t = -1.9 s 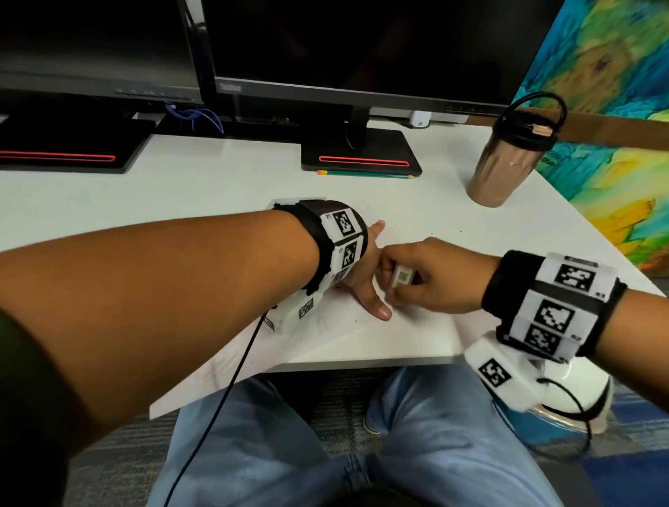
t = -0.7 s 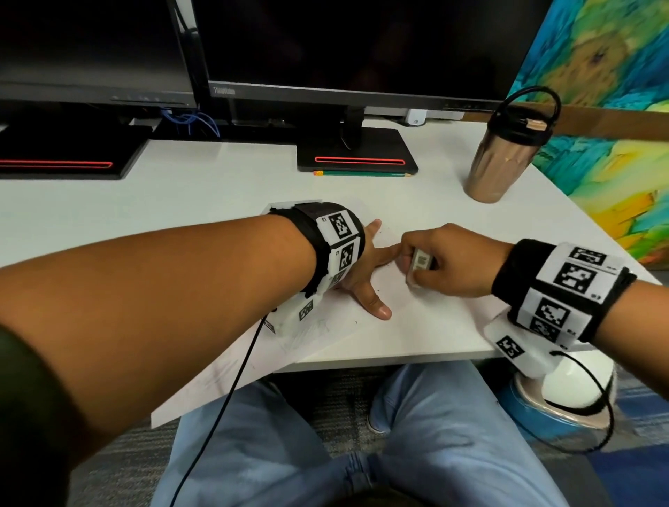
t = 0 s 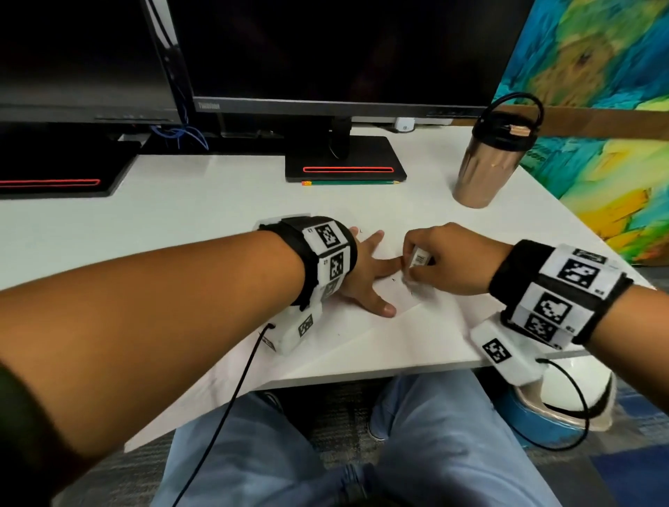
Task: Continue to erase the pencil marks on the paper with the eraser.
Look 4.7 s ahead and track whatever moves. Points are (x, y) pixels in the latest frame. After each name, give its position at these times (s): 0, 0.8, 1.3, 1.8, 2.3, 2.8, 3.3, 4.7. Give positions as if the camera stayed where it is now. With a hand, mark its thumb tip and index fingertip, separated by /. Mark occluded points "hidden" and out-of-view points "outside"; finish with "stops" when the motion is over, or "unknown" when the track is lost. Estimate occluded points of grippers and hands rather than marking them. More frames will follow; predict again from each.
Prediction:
white eraser with barcode sleeve: (418, 259) (404, 277) (409, 270) (409, 275) (413, 279) (410, 276) (420, 268) (337, 228)
white paper sheet with pencil marks: (268, 308) (268, 308) (268, 308) (268, 308) (268, 308) (268, 308) (265, 308) (269, 287)
left hand: (392, 312)/(402, 256) (385, 327)/(395, 276) (387, 326)/(397, 272) (388, 324)/(396, 271) (388, 325)/(397, 270) (387, 324)/(397, 270) (381, 332)/(398, 262) (349, 300)/(331, 228)
right hand: (407, 271)/(406, 266) (390, 287)/(393, 281) (395, 284)/(397, 277) (397, 290)/(397, 284) (403, 291)/(401, 287) (401, 290)/(400, 285) (412, 278)/(406, 275) (329, 247)/(329, 242)

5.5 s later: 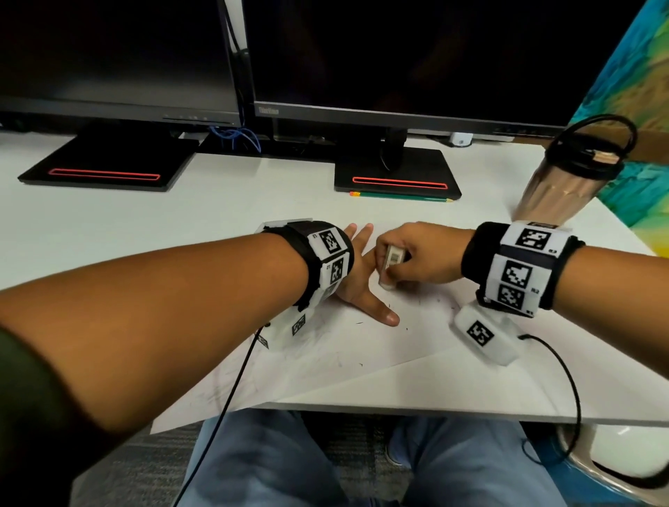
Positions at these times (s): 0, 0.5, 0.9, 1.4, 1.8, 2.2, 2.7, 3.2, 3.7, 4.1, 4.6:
white eraser with barcode sleeve: (393, 260) (397, 273) (404, 260) (416, 250) (405, 241) (397, 265) (401, 269) (402, 270) (410, 242) (405, 260) (410, 260)
right hand: (381, 280)/(384, 272) (388, 290)/(387, 282) (393, 281)/(392, 275) (405, 266)/(405, 262) (390, 257)/(396, 252) (387, 283)/(392, 278) (393, 287)/(396, 284) (393, 288)/(394, 282) (398, 257)/(399, 254) (392, 282)/(389, 278) (398, 284)/(399, 277)

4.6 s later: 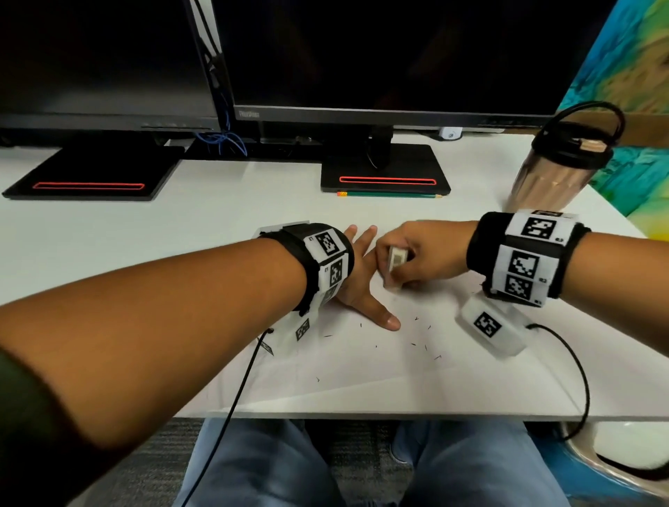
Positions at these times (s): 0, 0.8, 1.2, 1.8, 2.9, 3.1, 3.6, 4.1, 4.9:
white eraser with barcode sleeve: (396, 260) (402, 265) (402, 262) (404, 240) (410, 251) (419, 272) (297, 349) (352, 313) (339, 346)
white paper sheet with pencil marks: (303, 303) (303, 303) (303, 303) (303, 303) (303, 303) (303, 303) (283, 312) (273, 318) (273, 318)
left hand: (392, 327)/(389, 247) (392, 326)/(389, 244) (392, 327)/(390, 240) (406, 313)/(392, 234) (404, 317)/(396, 239) (409, 311)/(390, 238) (260, 390)/(266, 275) (257, 388)/(270, 275) (258, 392)/(272, 278)
right hand: (385, 284)/(386, 278) (391, 284)/(391, 281) (392, 281)/(392, 278) (392, 256)/(393, 252) (401, 272)/(402, 268) (414, 287)/(403, 286) (294, 364)/(280, 311) (354, 317)/(355, 273) (340, 346)/(334, 299)

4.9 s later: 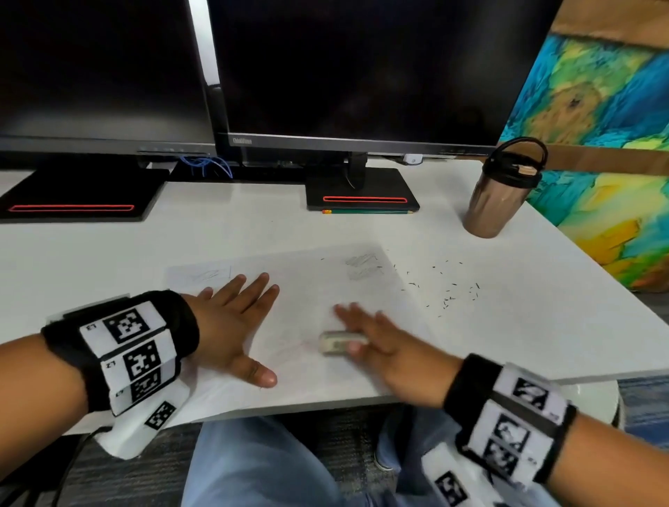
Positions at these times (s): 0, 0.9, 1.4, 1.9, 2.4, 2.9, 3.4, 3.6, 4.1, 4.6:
white eraser with barcode sleeve: (343, 343) (435, 232) (364, 240) (363, 241) (366, 243) (366, 248) (364, 256) (362, 270) (365, 272) (369, 267)
white paper sheet with pencil marks: (282, 322) (292, 317) (314, 310) (312, 317) stops
left hand: (277, 387)/(274, 288) (311, 332)/(303, 243) (357, 314)/(331, 246) (359, 319)/(338, 246) (360, 319)/(346, 244) (365, 323)/(352, 244) (366, 322)/(357, 249) (366, 323)/(358, 258) (366, 323)/(356, 256) (366, 324)/(355, 249)
right hand: (345, 341)/(335, 302) (420, 232)/(438, 246) (350, 250)/(357, 246) (353, 245)/(355, 245) (360, 250)/(358, 248) (353, 257)/(356, 256) (353, 268)/(355, 266) (351, 280)/(353, 279) (357, 283)/(356, 281) (362, 280)/(360, 275)

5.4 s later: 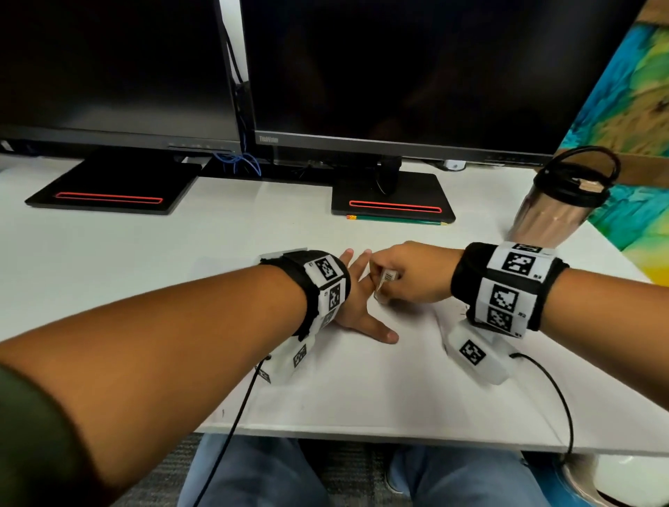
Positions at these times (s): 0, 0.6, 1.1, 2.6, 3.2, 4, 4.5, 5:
white eraser with barcode sleeve: (386, 280) (396, 276) (400, 282) (420, 287) (403, 306) (408, 312) stops
left hand: (392, 340)/(380, 268) (393, 342)/(386, 266) (393, 342)/(385, 266) (386, 350)/(383, 276) (409, 355)/(396, 284) stops
right hand: (379, 288)/(381, 284) (387, 290)/(388, 284) (390, 294)/(389, 288) (405, 295)/(410, 291) (396, 315)/(398, 312) (405, 320)/(400, 317) (407, 321)/(400, 317) (406, 325)/(399, 320)

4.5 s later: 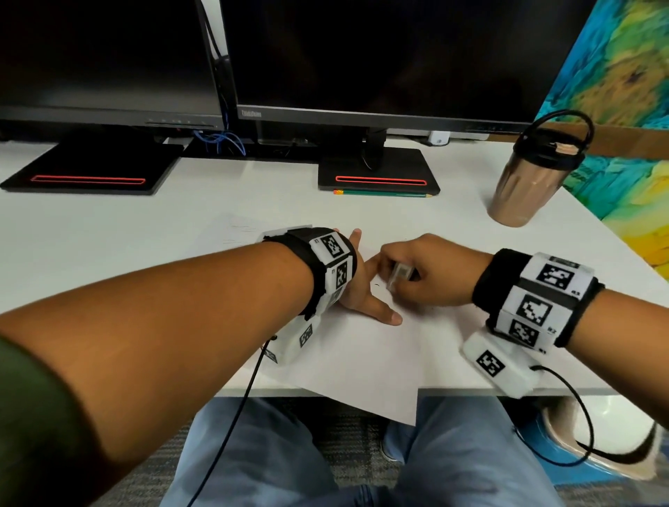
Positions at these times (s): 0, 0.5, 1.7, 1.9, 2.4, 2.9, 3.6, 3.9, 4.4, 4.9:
white eraser with barcode sleeve: (399, 275) (399, 276) (390, 243) (384, 264) (383, 278) (384, 285) (395, 293) (406, 295) (389, 278) (399, 280)
white paper sheet with pencil marks: (305, 299) (305, 299) (281, 296) (296, 286) (294, 278) stops
left hand: (398, 319)/(386, 249) (396, 320)/(386, 251) (389, 312)/(346, 241) (385, 332)/(363, 246) (388, 335)/(370, 256) (389, 332)/(374, 254) (387, 330)/(369, 244) (388, 331)/(367, 242) (391, 335)/(383, 268) (393, 334)/(385, 266)
right hand: (395, 284)/(389, 281) (395, 288)/(388, 283) (381, 251)/(377, 247) (376, 270)/(372, 266) (374, 289)/(369, 282) (376, 291)/(370, 287) (386, 300)/(382, 297) (397, 309)/(392, 307) (380, 286)/(379, 285) (391, 291)/(389, 291)

